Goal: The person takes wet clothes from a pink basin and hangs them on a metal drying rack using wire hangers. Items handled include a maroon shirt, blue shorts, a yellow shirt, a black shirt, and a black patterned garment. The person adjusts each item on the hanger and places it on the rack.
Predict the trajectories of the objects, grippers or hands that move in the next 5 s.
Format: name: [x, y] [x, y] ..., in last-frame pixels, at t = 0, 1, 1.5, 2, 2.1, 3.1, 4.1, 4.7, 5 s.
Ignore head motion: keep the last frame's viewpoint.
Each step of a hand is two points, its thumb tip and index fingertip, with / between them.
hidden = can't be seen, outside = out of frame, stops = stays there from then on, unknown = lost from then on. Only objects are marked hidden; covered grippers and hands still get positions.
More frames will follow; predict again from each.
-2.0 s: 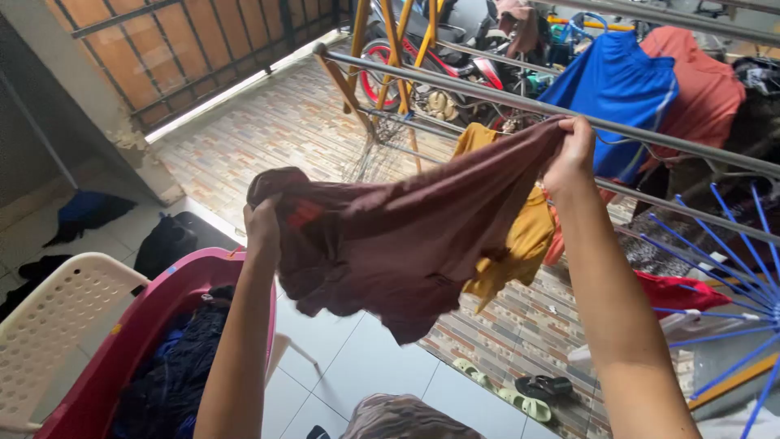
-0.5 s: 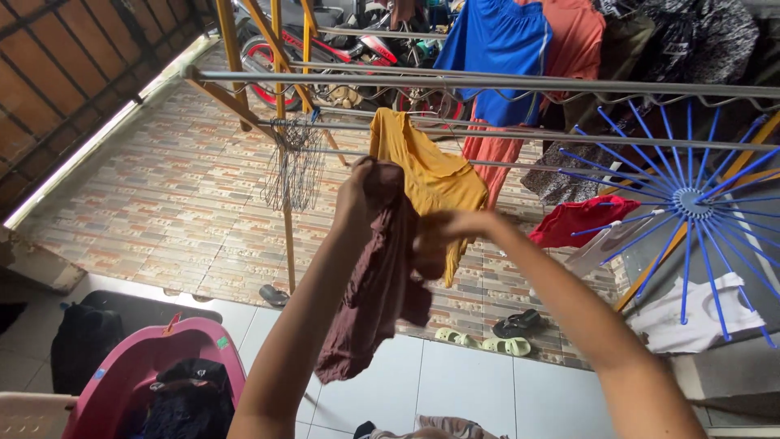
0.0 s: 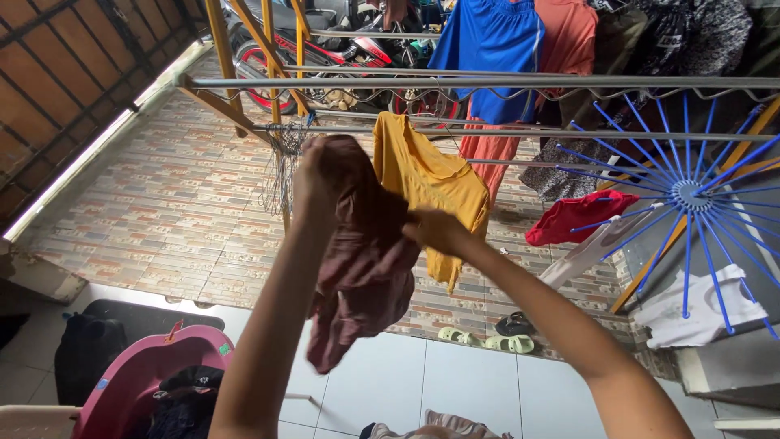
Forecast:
maroon shirt: [360, 250] [387, 256] [398, 282] [362, 248] [366, 248] [371, 187] [379, 292] [322, 202] [325, 260]
left hand: [342, 134]/[338, 132] [364, 158]/[359, 160] [388, 224]/[362, 186] [296, 164]/[299, 168] [291, 179]/[289, 180] [215, 161]/[215, 152] [254, 214]/[237, 218] [199, 167]/[179, 166] [254, 259]/[247, 254]
right hand: [395, 230]/[405, 227] [418, 290]/[403, 266] [399, 203]/[393, 198] [412, 230]/[406, 217] [428, 216]/[417, 198] [524, 66]/[530, 49] [435, 203]/[398, 224] [464, 116]/[476, 117] [434, 219]/[434, 219]

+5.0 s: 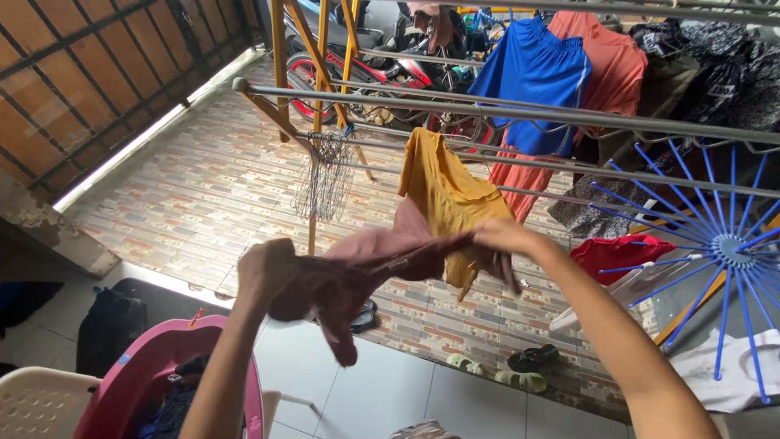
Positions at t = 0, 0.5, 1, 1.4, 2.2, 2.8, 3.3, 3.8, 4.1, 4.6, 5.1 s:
maroon shirt: [366, 268] [417, 297] [446, 290] [418, 278] [308, 234] [252, 188] [263, 186] [290, 193] [307, 213] [349, 251] [410, 240]
wire hanger: hidden hidden hidden hidden hidden hidden [357, 183] [394, 185] [416, 198] [427, 203] [436, 184]
left hand: [300, 258]/[295, 253] [348, 267]/[341, 243] [399, 285]/[392, 276] [330, 236]/[337, 246] [283, 174]/[288, 185] [234, 168]/[238, 173] [245, 178]/[245, 184] [278, 174]/[279, 179] [293, 164]/[291, 181] [348, 180]/[337, 192] [404, 194]/[396, 182]
right hand: [477, 244]/[475, 243] [428, 189]/[431, 196] [462, 199]/[468, 202] [463, 244]/[469, 243] [375, 196]/[378, 195] [354, 166]/[356, 170] [361, 162]/[362, 164] [387, 170]/[390, 174] [398, 179]/[404, 192] [421, 178]/[429, 202] [440, 163]/[440, 183]

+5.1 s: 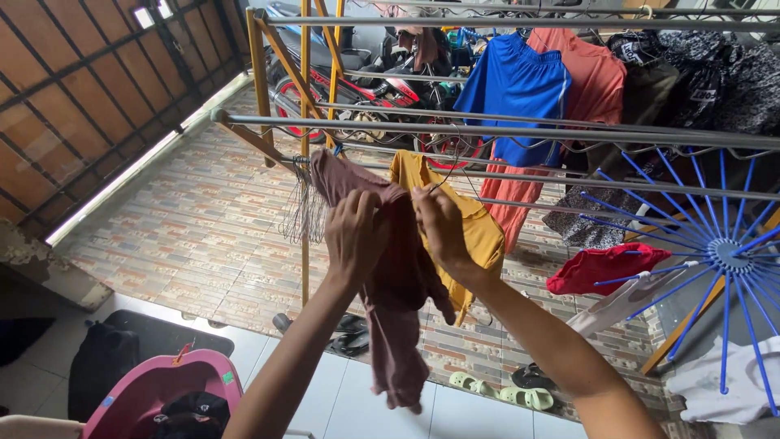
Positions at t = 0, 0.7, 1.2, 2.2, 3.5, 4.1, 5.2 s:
maroon shirt: [392, 268] [397, 173] [402, 228] [386, 283] [380, 278] [365, 285] [438, 249]
wire hanger: [414, 210] [430, 132] [418, 144] [415, 187] [404, 206] [398, 214] [496, 167]
left hand: [384, 219]/[375, 208] [437, 278]/[435, 264] [408, 252]/[399, 253] [383, 180]/[366, 181] [371, 200]/[360, 205] [373, 198]/[370, 192] [319, 230]/[304, 236]
right hand: [417, 188]/[419, 208] [447, 89]/[449, 114] [420, 111]/[424, 127] [407, 175]/[411, 181] [419, 179]/[423, 154] [391, 138]/[404, 159] [515, 64]/[545, 95]

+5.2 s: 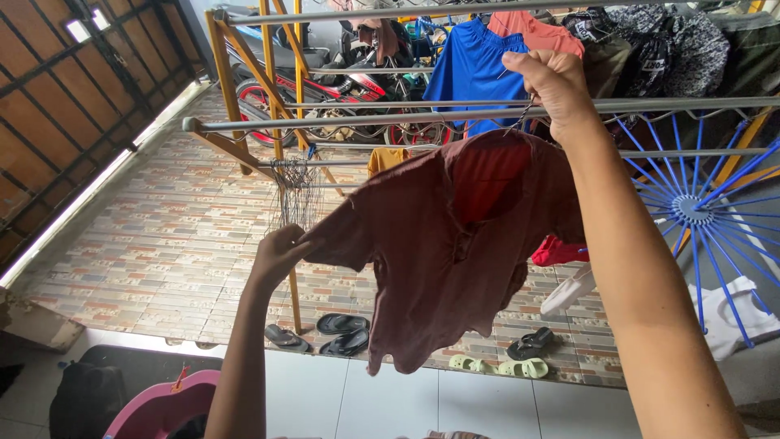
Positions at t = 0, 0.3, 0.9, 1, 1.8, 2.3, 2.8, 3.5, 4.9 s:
maroon shirt: [445, 244] [439, 242] [413, 252] [387, 257] [357, 257] [347, 232] [327, 233] [337, 241] [355, 286]
wire hanger: [494, 159] [478, 163] [418, 179] [393, 174] [340, 177] [322, 155] [293, 151] [266, 159] [371, 209]
left hand: [319, 240]/[303, 247] [303, 230]/[292, 221] [400, 168]/[387, 167] [369, 159]/[358, 163] [312, 168]/[305, 171] [297, 135]/[287, 139] [266, 127]/[253, 137] [240, 156]/[231, 164] [200, 259]/[198, 254]
right hand: [504, 57]/[536, 85] [468, 78]/[503, 101] [426, 124]/[436, 108] [450, 175]/[470, 146] [477, 162]/[477, 159] [434, 261]/[442, 252] [435, 269]/[446, 268] [468, 202]/[471, 206] [412, 196]/[416, 205]

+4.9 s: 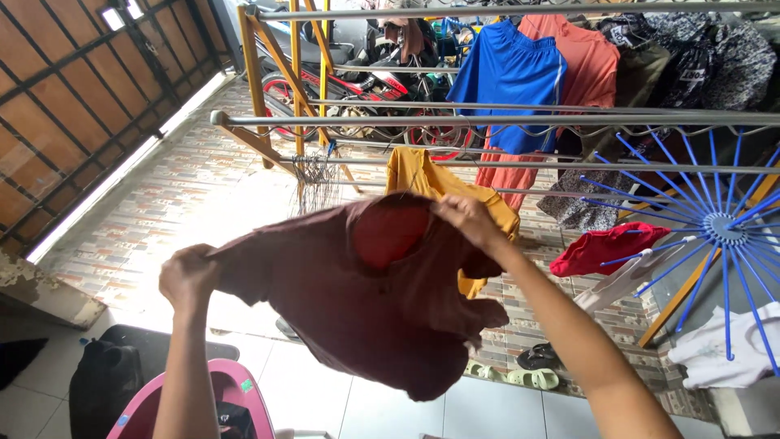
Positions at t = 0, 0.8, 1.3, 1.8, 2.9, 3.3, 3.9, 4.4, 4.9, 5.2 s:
maroon shirt: [372, 293] [430, 261] [436, 237] [433, 217] [438, 245] stops
wire hanger: [392, 217] [438, 195] [445, 171] [432, 169] hidden hidden hidden hidden hidden hidden
black garment: hidden hidden hidden outside outside outside outside [238, 433] [251, 421] [242, 427]
left hand: [223, 255]/[221, 250] [391, 243]/[376, 221] [351, 272]/[339, 259] [347, 285]/[333, 273] outside outside outside outside outside outside
right hand: [435, 207]/[439, 216] [467, 192]/[469, 202] [458, 170]/[462, 179] [459, 191]/[469, 183] [228, 385]/[233, 377] outside outside [138, 432]/[131, 432] outside outside

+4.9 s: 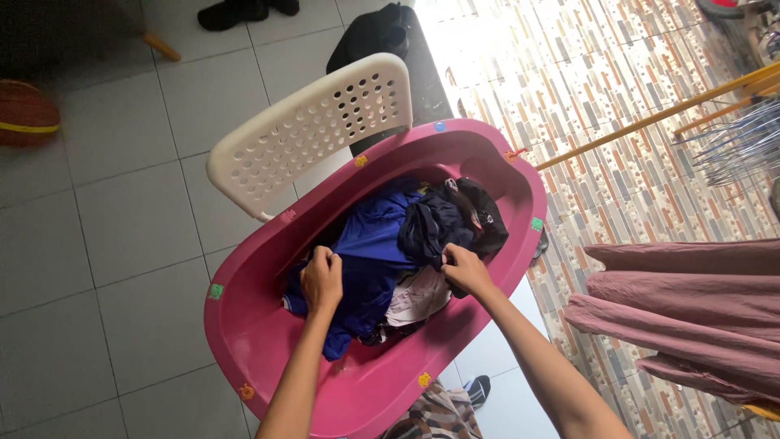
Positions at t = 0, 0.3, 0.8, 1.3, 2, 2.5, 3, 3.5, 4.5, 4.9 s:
navy blue shorts: [363, 262] [353, 257] outside outside outside outside outside outside outside outside
black garment: [433, 229] [426, 226] [415, 266] [385, 230] stops
left hand: [334, 254]/[332, 259] [312, 214]/[313, 217] unknown
right hand: [444, 268]/[443, 263] [459, 275]/[457, 266] [487, 377]/[523, 293] outside unknown

